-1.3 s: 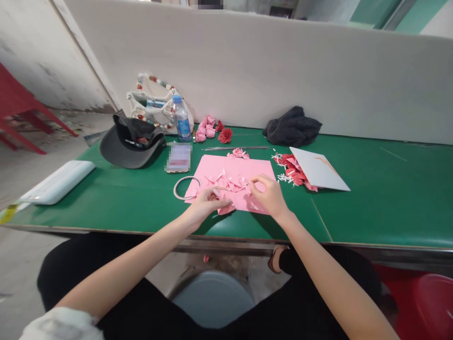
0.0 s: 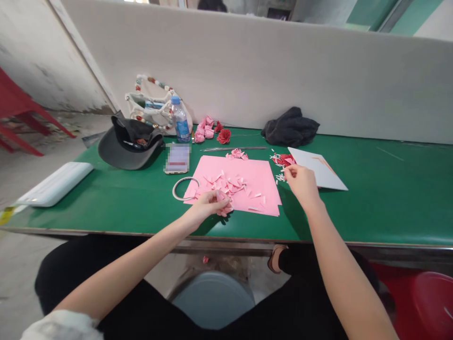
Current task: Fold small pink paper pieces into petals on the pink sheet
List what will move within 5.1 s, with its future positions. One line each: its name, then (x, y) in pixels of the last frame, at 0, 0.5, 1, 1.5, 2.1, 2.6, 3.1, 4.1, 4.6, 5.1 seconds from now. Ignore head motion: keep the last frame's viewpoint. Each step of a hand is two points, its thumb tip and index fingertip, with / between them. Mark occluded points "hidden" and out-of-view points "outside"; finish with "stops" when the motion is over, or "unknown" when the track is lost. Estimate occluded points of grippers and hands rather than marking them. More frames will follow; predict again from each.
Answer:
pink paper petal: (222, 197) (229, 206) (228, 204) (230, 206) (230, 209) (231, 209) (229, 207) (228, 201) (223, 201) (206, 188)
left hand: (232, 201)/(229, 204) (238, 214)/(235, 217) (237, 209)/(237, 209) (233, 205)/(231, 214) (234, 208)/(230, 218) (235, 208)/(229, 218) (235, 206)/(230, 215) (227, 200)/(233, 199) (226, 198)/(227, 198) (213, 180)/(212, 181)
right hand: (285, 171)/(280, 174) (285, 173)/(283, 174) (233, 199)/(231, 201) (231, 201)/(228, 203) (234, 203)/(230, 205) (234, 203)/(231, 207) (243, 186)/(243, 190) (237, 199)/(232, 199) (248, 189)/(244, 190) (296, 174)/(294, 177)

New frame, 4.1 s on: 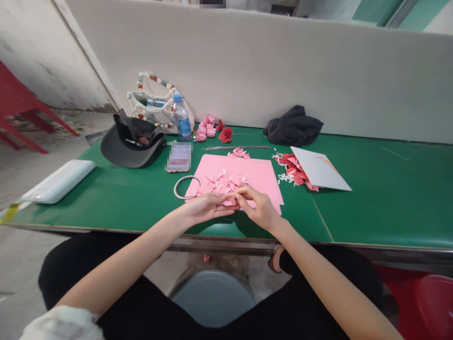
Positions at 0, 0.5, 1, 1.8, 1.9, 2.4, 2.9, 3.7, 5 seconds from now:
pink paper petal: (229, 200) (225, 200) (207, 187) (205, 192) hidden hidden hidden hidden hidden
pink paper petal: (259, 201) (259, 201) (259, 201) (263, 201) (260, 193) (231, 199) (225, 199) (226, 201) (225, 194)
left hand: (228, 200)/(234, 198) (228, 197)/(228, 198) (214, 179)/(213, 180) (211, 192)/(212, 194) (211, 190)/(212, 192) (233, 204)/(232, 208) (230, 200)/(230, 203) (231, 202)/(230, 205) (232, 203)/(225, 196)
right hand: (239, 198)/(234, 198) (250, 188)/(246, 189) (299, 174)/(297, 177) (267, 198)/(271, 195) (267, 186)/(270, 184) (233, 198)/(238, 197) (230, 198)/(228, 200) (236, 197)/(234, 201) (265, 176)/(264, 172)

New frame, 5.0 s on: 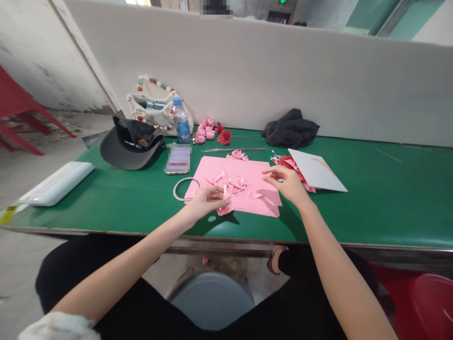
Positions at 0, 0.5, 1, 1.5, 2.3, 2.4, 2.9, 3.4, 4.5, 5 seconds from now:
pink paper petal: (226, 195) (233, 199) (230, 198) (228, 199) (231, 199) (232, 200) (233, 203) stops
right hand: (264, 178)/(262, 174) (235, 208)/(235, 208) (235, 204)/(236, 203) (230, 204)/(234, 205) (235, 198)/(231, 197) (235, 198)/(231, 198) (234, 200)/(232, 201) stops

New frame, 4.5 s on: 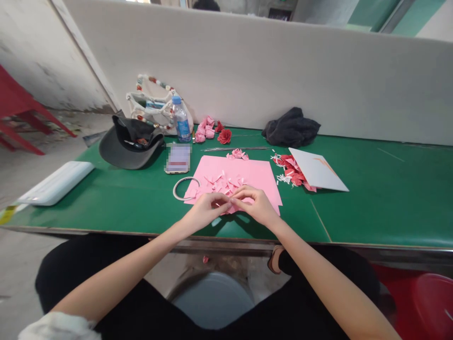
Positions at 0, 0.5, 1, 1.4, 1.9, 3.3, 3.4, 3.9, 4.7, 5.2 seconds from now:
right hand: (233, 201)/(230, 203) (236, 201)/(232, 204) (234, 204)/(231, 207) (232, 204)/(230, 206) (234, 206)/(230, 208) (235, 203)/(231, 205) (236, 204)/(232, 206) (276, 174)/(272, 177) (238, 198)/(237, 200) (237, 208)/(236, 208)

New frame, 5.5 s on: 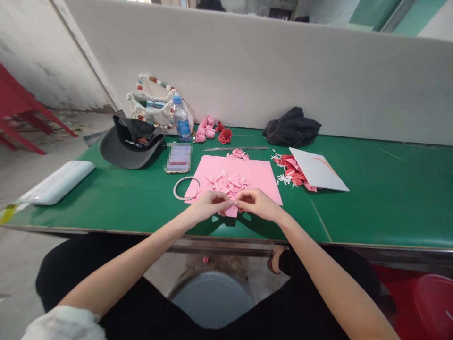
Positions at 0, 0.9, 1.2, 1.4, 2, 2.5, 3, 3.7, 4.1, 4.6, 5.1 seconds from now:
pink paper petal: (231, 208) (197, 186) hidden hidden hidden hidden hidden hidden hidden hidden hidden
pink paper petal: hidden (250, 192) (251, 193) (248, 190) (226, 195) (225, 196) stops
left hand: (234, 204)/(232, 209) (206, 183)/(204, 184) (204, 186)/(204, 189) (211, 184)/(211, 185) (233, 199)/(231, 202) stops
right hand: (234, 207)/(234, 208) (257, 194)/(256, 189) (255, 198)/(258, 195) (254, 193)/(256, 191) (236, 196)/(234, 194) (235, 195)/(233, 196) (235, 200)/(232, 202) stops

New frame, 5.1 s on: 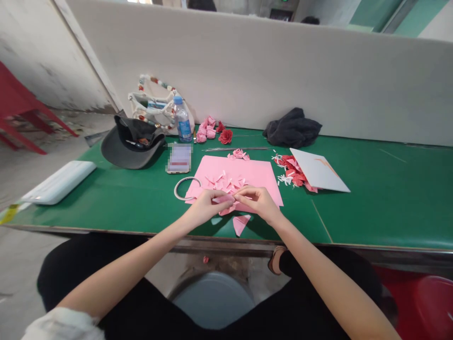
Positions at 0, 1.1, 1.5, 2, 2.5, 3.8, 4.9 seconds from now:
left hand: (234, 202)/(235, 204) (234, 207)/(233, 211) (235, 207)/(234, 211) (234, 204)/(232, 208) (236, 202)/(237, 204) (238, 207)/(241, 197) (237, 207)/(235, 195)
right hand: (236, 198)/(234, 200) (235, 203)/(232, 205) (234, 202)/(233, 205) (234, 201)/(232, 202) (237, 198)/(235, 199) (306, 176)/(298, 173) (300, 174)/(294, 171)

